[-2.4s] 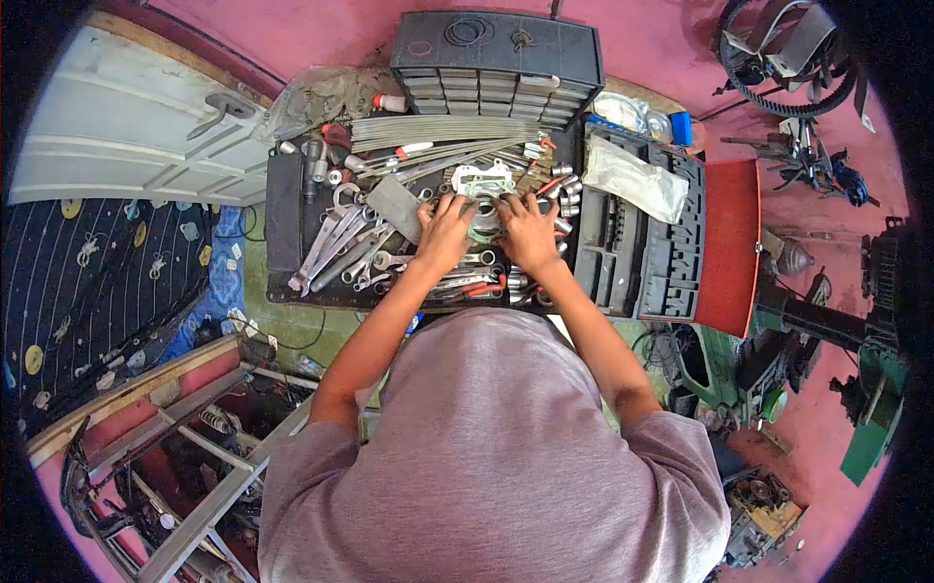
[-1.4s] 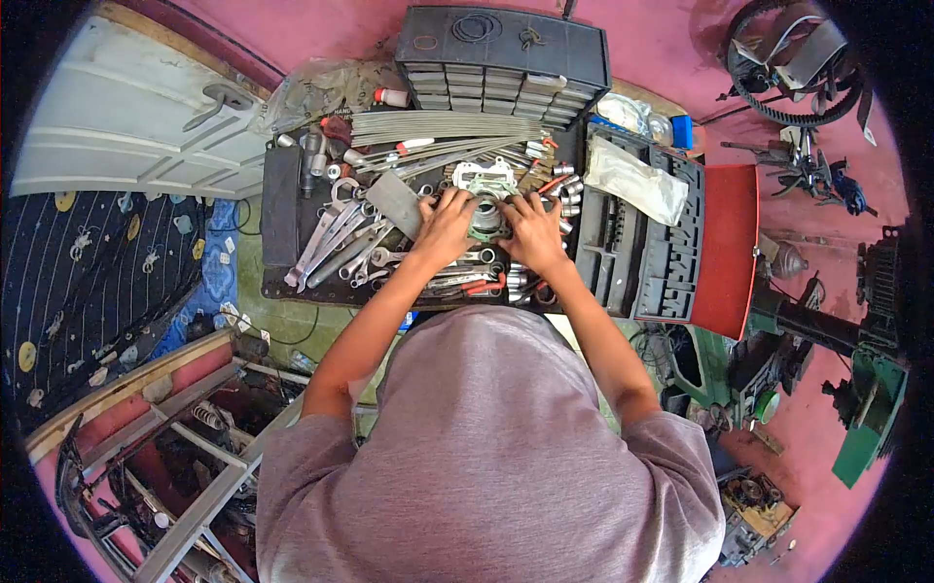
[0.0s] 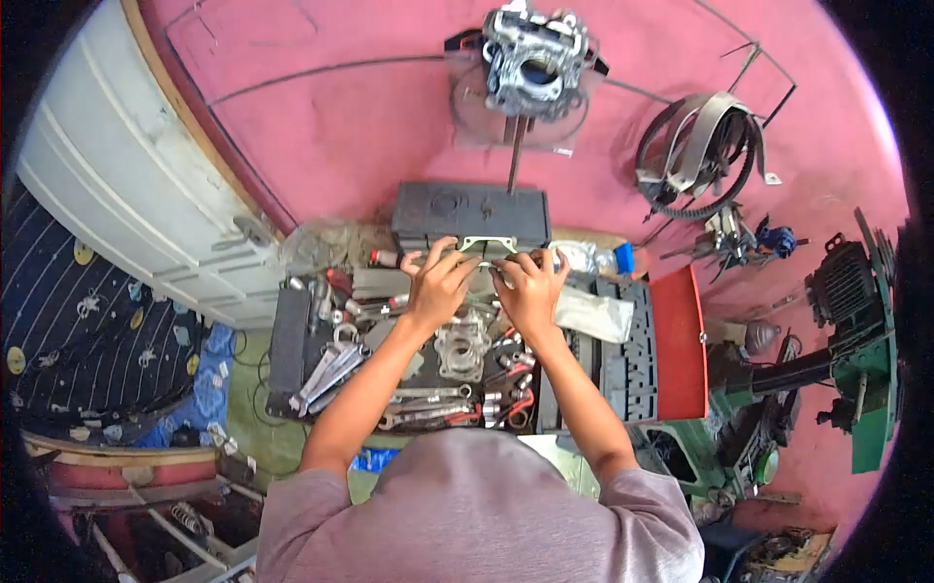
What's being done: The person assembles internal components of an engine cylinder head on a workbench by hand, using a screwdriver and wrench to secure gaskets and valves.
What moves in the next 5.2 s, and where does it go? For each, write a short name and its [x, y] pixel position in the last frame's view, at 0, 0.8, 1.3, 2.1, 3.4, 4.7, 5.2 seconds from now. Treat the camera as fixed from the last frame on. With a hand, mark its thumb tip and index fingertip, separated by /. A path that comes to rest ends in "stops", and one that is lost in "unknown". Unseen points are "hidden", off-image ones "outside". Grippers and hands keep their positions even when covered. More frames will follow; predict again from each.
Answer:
pale green gasket: [486, 267] [560, 62] [545, 63] [545, 71] hidden hidden hidden
left hand: [472, 273]/[477, 263] [540, 56]/[551, 47] [526, 59]/[536, 49] [521, 63]/[526, 54] [457, 305]/[462, 296] [449, 378]/[456, 343] [456, 380]/[463, 344]
right hand: [497, 278]/[499, 265] [583, 72]/[587, 53] [569, 70]/[570, 55] [566, 63]/[565, 54] [479, 303]/[477, 293] [479, 383]/[471, 345] [484, 382]/[478, 341]

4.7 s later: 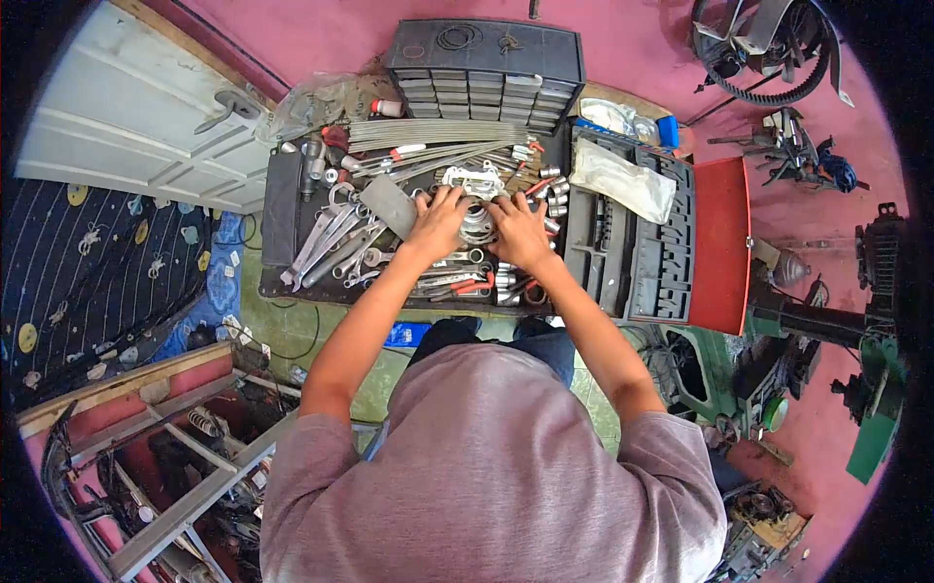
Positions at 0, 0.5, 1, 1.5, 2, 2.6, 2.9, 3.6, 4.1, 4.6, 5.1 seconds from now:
grey metal gasket: [476, 214] [481, 213] [480, 213] [478, 203] [530, 113] outside hidden hidden outside stops
left hand: [459, 241]/[467, 199] [466, 243]/[475, 201] [464, 246]/[474, 202] [463, 238]/[471, 188] [498, 158]/[515, 95] outside unknown
right hand: [493, 249]/[486, 203] [499, 247]/[494, 198] [497, 247]/[497, 203] [497, 237]/[493, 184] [553, 160]/[551, 94] [617, 2]/outside unknown

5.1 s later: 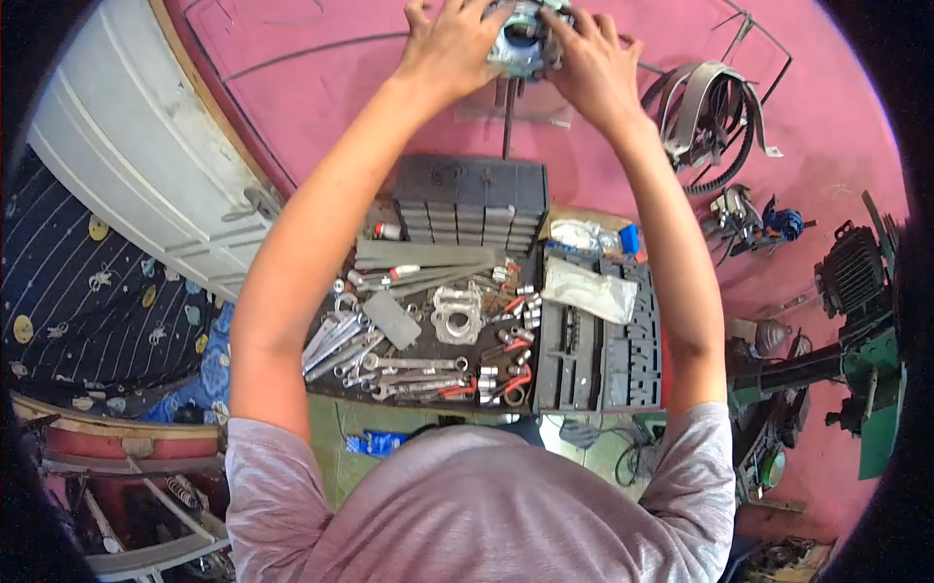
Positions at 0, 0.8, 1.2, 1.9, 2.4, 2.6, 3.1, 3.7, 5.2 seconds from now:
silver metal gasket: [457, 316] [457, 316] [455, 315] [455, 316] [455, 315] [456, 314] [468, 283] [507, 181] [528, 29]
left hand: [494, 57]/[513, 2] [458, 278]/[461, 266] [444, 341]/[448, 302] [444, 346]/[448, 310] [444, 345]/[450, 309] [445, 342]/[451, 306] [455, 312]/[463, 270] [481, 218]/[491, 164] [498, 64]/[516, 4]
right hand: [554, 62]/[546, 12] [477, 273]/[476, 263] [471, 343]/[468, 307] [473, 343]/[467, 310] [476, 343]/[470, 308] [477, 342]/[473, 308] [491, 314]/[483, 271] [536, 226]/[531, 163] [564, 70]/[558, 9]

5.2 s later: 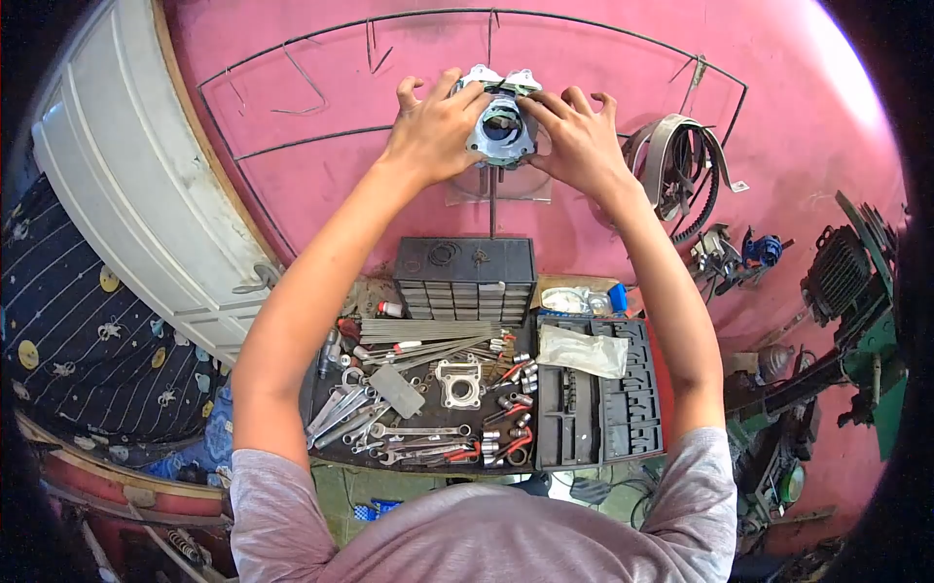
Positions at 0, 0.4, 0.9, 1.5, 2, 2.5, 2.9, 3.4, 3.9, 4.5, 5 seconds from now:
silver metal gasket: [501, 121] [497, 121] [495, 119] [502, 149] stops
silver metal gasket: [460, 385] [460, 385] [460, 385] [460, 385] [460, 385] [459, 383] [459, 383] [458, 383] [459, 384] [458, 383] [470, 349]
left hand: [478, 155]/[489, 98] [476, 151]/[487, 105] [473, 155]/[484, 109] [464, 210]/[474, 186] [451, 342]/[456, 333] [451, 405]/[454, 375] [450, 406]/[453, 377] [451, 408]/[453, 378] [450, 408]/[452, 377] [451, 408]/[452, 374] [459, 375]/[464, 336]
right hand: [535, 154]/[525, 98] [530, 155]/[518, 102] [529, 157]/[514, 106] [511, 205]/[504, 180] [472, 347]/[472, 334] [474, 409]/[467, 375] [476, 410]/[468, 378] [475, 407]/[467, 375] [479, 407]/[464, 374] [476, 408]/[469, 372] [488, 378]/[484, 336]

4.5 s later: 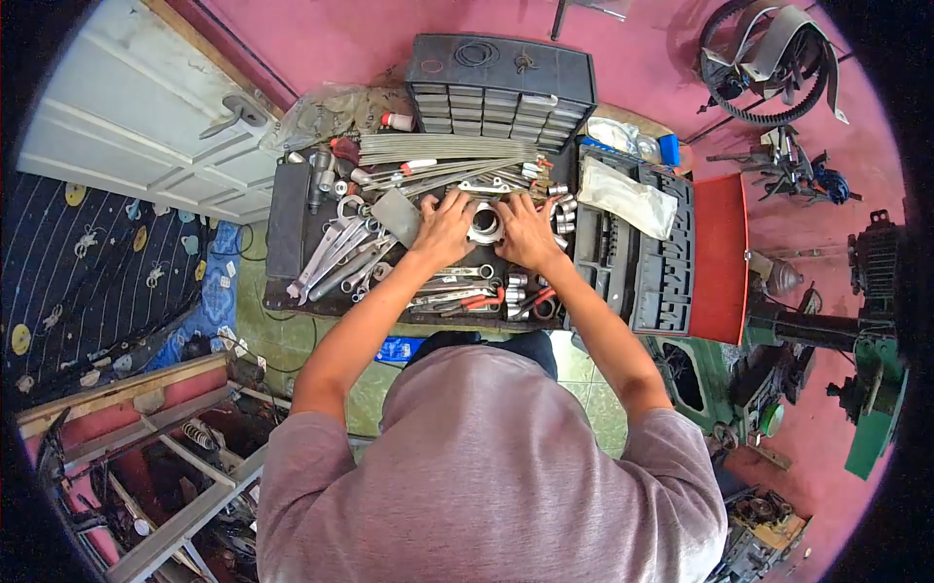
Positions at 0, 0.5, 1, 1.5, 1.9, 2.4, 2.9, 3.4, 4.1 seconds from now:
silver metal gasket: [485, 216] [510, 175] [575, 60] outside outside outside outside outside outside
left hand: [472, 245]/[475, 203] [487, 207]/[497, 158] [527, 99]/[557, 39] outside unknown
right hand: [502, 247]/[497, 201] [523, 212]/[524, 160] [582, 115]/[595, 48] unknown

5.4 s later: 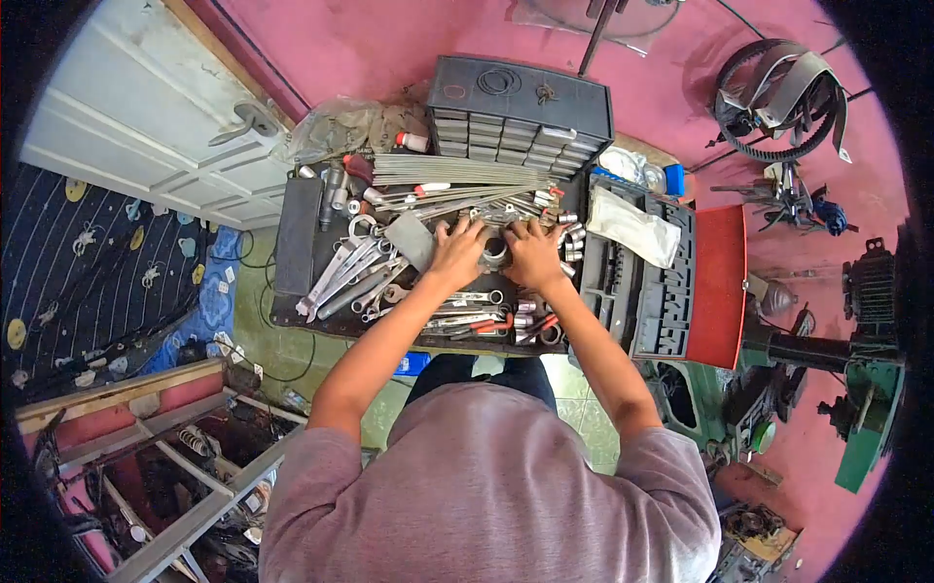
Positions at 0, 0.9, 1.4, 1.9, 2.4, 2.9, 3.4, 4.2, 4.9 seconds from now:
dark grey gasket: [495, 245] [509, 251] [512, 247] [526, 227] [620, 134] hidden hidden hidden outside
left hand: [481, 268]/[486, 232] [494, 283]/[498, 238] [498, 282]/[501, 236] [505, 262]/[512, 213] [559, 176]/[578, 104] [629, 7]/outside outside outside outside
right hand: [506, 274]/[505, 232] [524, 281]/[521, 238] [528, 280]/[525, 236] [539, 264]/[537, 212] [609, 185]/[621, 106] [699, 35]/outside unknown

